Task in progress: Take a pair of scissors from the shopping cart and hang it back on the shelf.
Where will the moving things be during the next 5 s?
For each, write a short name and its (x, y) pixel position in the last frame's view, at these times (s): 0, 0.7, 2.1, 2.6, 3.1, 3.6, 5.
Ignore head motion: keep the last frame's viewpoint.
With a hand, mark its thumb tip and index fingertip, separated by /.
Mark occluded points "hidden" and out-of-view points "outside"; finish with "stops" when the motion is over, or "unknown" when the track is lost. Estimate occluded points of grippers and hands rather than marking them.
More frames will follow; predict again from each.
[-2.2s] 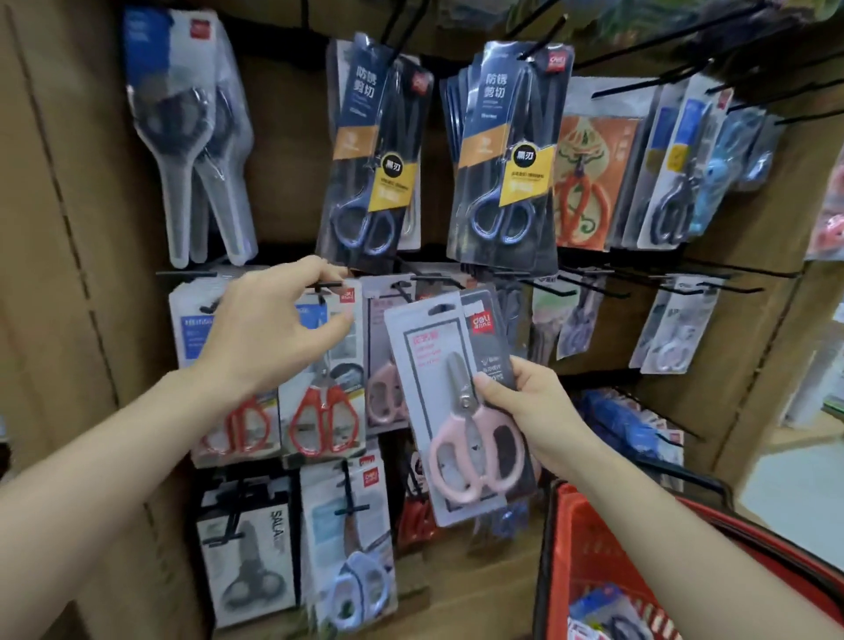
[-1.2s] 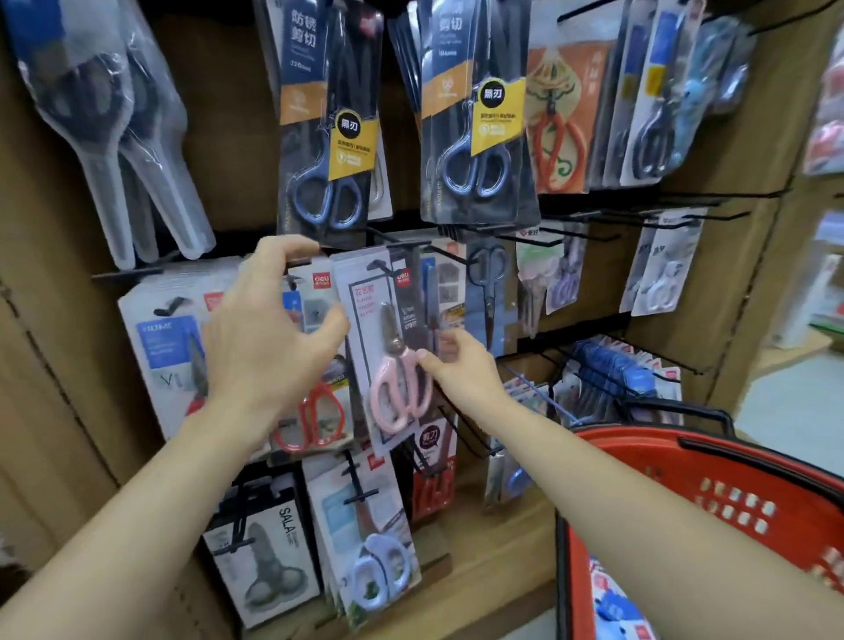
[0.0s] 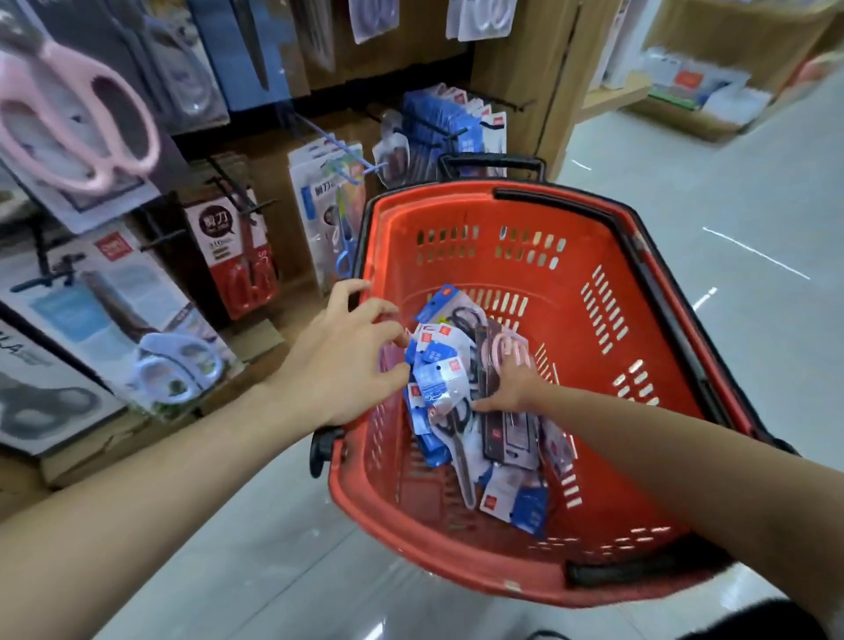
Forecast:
pink scissors in grey card pack: (508, 393) (527, 387) (470, 300) (458, 260) (400, 225) (419, 207) (300, 179)
pink scissors in grey card pack: hidden hidden (389, 302) (296, 232) (276, 256) (338, 338) outside
left hand: (410, 363)/(402, 348) (403, 355)/(402, 348) (422, 264)/(417, 241) (297, 184)/(291, 168) (341, 225)/(319, 181) (357, 310)/(356, 278) (248, 179)/(232, 158)
right hand: (468, 408)/(510, 360) (512, 386)/(513, 356) (483, 274)/(530, 220) (462, 189)/(467, 186) (432, 155)/(410, 165) (466, 144)/(490, 133) (345, 64)/(336, 79)

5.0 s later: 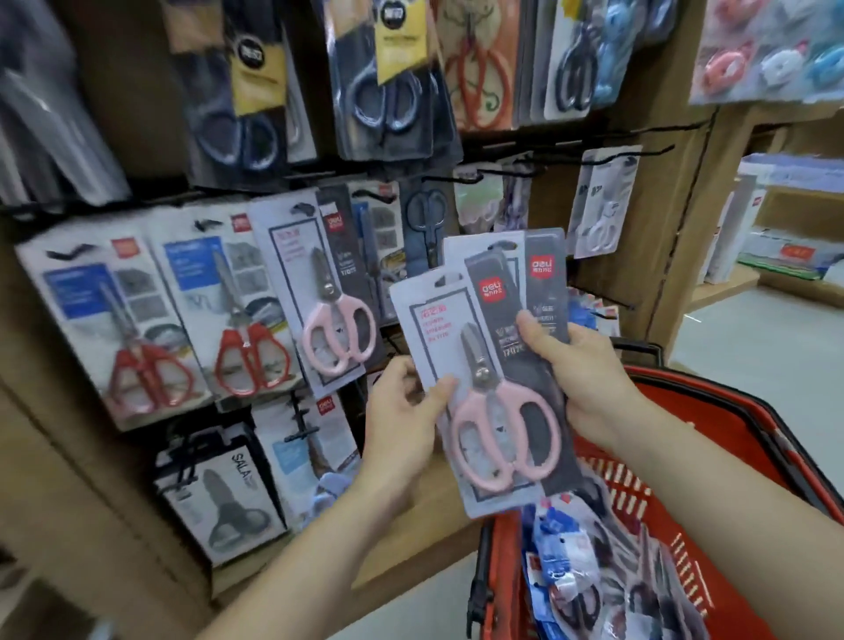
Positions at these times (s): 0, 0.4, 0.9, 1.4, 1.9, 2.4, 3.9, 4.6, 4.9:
pink scissors in grey card pack: (481, 383) (331, 343) (318, 311) (309, 291) hidden hidden hidden hidden hidden
pink scissors in grey card pack: (530, 284) (464, 349) (453, 350) (432, 328) (400, 290) (329, 316) stops
left hand: (448, 382)/(443, 370) (291, 325)/(288, 316) (286, 292)/(276, 282) (297, 330)/(272, 290) (306, 327)/(269, 290) (314, 350)/(284, 299) (564, 549)/(546, 528) (558, 539)/(546, 531) (557, 537)/(547, 533)
right hand: (523, 318)/(511, 320) (469, 308)/(459, 312) (460, 311)/(449, 318) (415, 297)/(419, 317) (368, 259)/(373, 276) (368, 290)/(382, 295) outside/(631, 571) (604, 520)/(614, 519) (612, 544)/(605, 518)

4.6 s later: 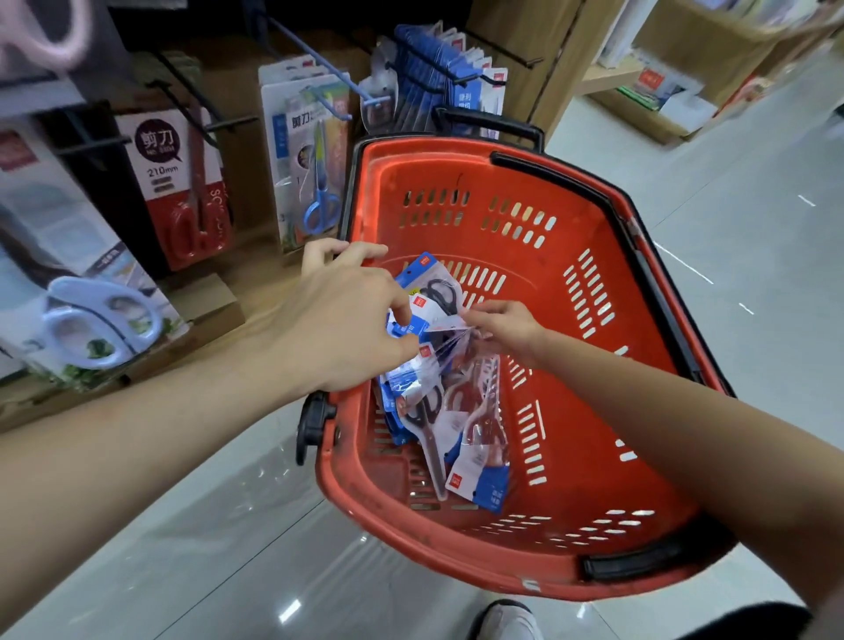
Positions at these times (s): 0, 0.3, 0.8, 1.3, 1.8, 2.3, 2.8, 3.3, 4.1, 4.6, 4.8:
dark scissors in blue-white sleeve: hidden hidden hidden hidden hidden (466, 335) (487, 283) (500, 282) (470, 175) outside hidden
black scissors in blue-topped sleeve: hidden hidden hidden hidden hidden hidden (462, 174) (497, 122) outside hidden hidden
left hand: (418, 335)/(404, 329) (417, 333)/(405, 331) (419, 331)/(406, 328) (413, 326)/(403, 329) (416, 325)/(405, 329) (408, 323)/(403, 327) (422, 324)/(418, 289) (501, 253)/(473, 201) (422, 115)/(412, 83) unknown
right hand: (460, 317)/(468, 317) (463, 338)/(460, 317) (456, 379)/(436, 306) (453, 322)/(472, 265) (446, 346)/(447, 314) (449, 327)/(460, 307) (485, 269)/(486, 243) (515, 250)/(488, 231) (505, 123)/(485, 103) unknown

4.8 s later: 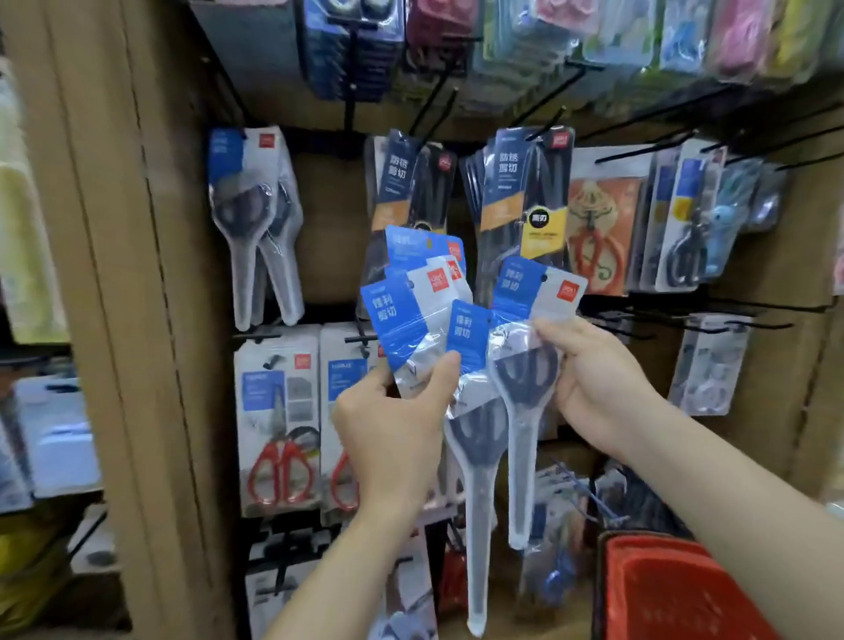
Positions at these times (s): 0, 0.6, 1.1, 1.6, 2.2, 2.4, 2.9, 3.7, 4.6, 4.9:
dark scissors in blue-white sleeve: (527, 380) (462, 351) (396, 213) (372, 202) (357, 209) (355, 213) (339, 198) hidden hidden (316, 201)
dark scissors in blue-white sleeve: (477, 435) (370, 410) (336, 306) (192, 212) (46, 14) outside (42, 72) (241, 131) (326, 164) (304, 111)
grey scissors in blue-white sleeve: (415, 337) (333, 334) (227, 273) (143, 182) (144, 142) (145, 154) (144, 155) (151, 184) (145, 179) (145, 180)
black scissors in blue-topped sleeve: (425, 248) (347, 243) (232, 165) (149, 56) (163, 9) (175, 24) (177, 33) (159, 15) stops
left hand: (452, 353)/(444, 352) (365, 357)/(356, 347) (265, 280)/(253, 280) (180, 192)/(156, 185) (179, 149)/(145, 139) (165, 159)/(139, 138) (157, 160)/(135, 140) (134, 131)/(129, 138) (135, 129)/(116, 108) (135, 129)/(126, 118)
right hand: (530, 323)/(516, 316) (467, 289)/(455, 291) (381, 120)/(373, 140) (364, 127)/(361, 141) (354, 146)/(355, 167) (363, 158)/(375, 179) (335, 163)/(364, 158) (328, 122)/(325, 132) (367, 129)/(370, 152) (339, 151)/(348, 170)

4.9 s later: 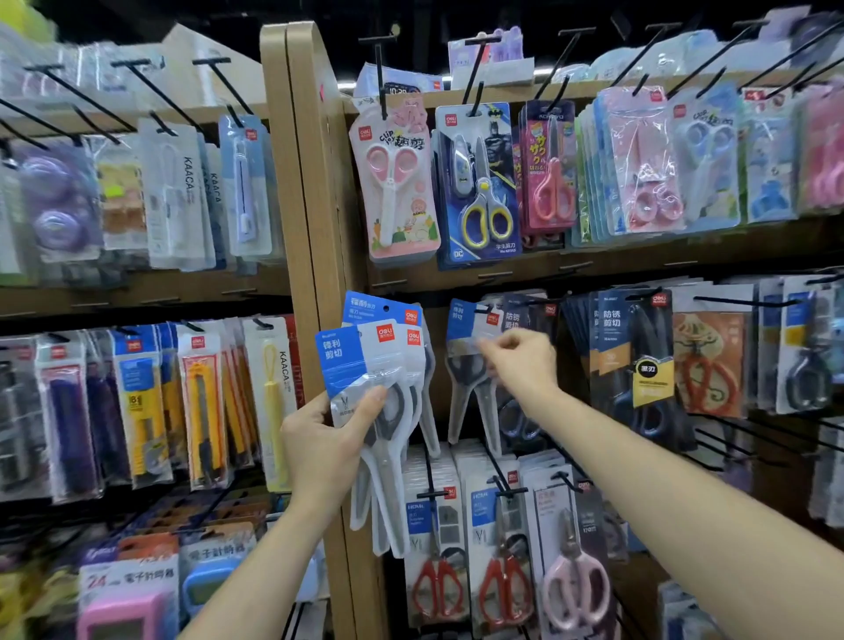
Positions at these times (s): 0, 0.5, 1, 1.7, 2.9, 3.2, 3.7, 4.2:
dark scissors in blue-white sleeve: (475, 359) (488, 350) (507, 337) (507, 337) (507, 337) (507, 337) (507, 337) hidden
grey scissors in blue-white sleeve: (378, 416) (423, 416) (416, 385) (417, 410) (421, 374) (443, 374) stops
black scissors in blue-topped sleeve: (382, 311) (453, 332) (481, 387) (464, 394) (487, 375) (468, 386) (416, 388) (408, 373)
grey scissors in blue-white sleeve: hidden (463, 420) (512, 457) (494, 463) (531, 442) (522, 455) (539, 410) (512, 379)
left hand: (376, 389)/(366, 377) (412, 391)/(411, 381) (410, 350)/(405, 345) (409, 348)/(412, 352) (450, 396)/(396, 383) (465, 352)/(467, 348) (394, 312)/(390, 317) (396, 304)/(388, 295)
right hand: (476, 337)/(484, 349) (459, 377)/(439, 370) (512, 416)/(505, 411) (492, 416)/(487, 414) (528, 392)/(526, 404) (512, 406)/(497, 398) (518, 348)/(517, 349) (497, 322)/(496, 322)

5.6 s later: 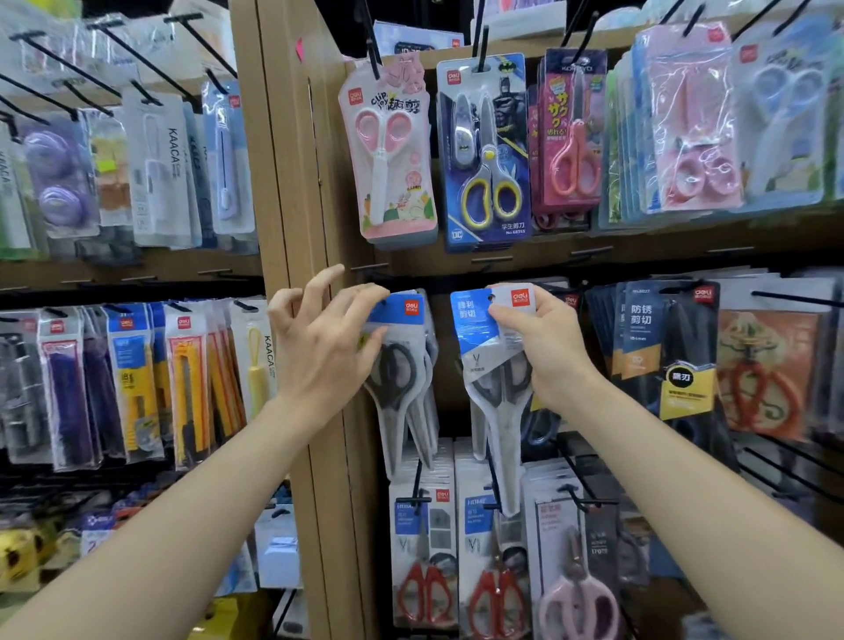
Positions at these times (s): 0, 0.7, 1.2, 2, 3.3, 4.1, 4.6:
grey scissors in blue-white sleeve: (498, 376) (490, 365) (484, 356) (471, 353) hidden hidden hidden
left hand: (373, 316)/(367, 288) (418, 386)/(405, 333) (425, 355)/(421, 316) (424, 428)/(426, 376) outside outside outside
right hand: (489, 308)/(488, 297) (470, 379)/(473, 343) (458, 376)/(457, 338) (493, 409)/(472, 383) outside outside outside

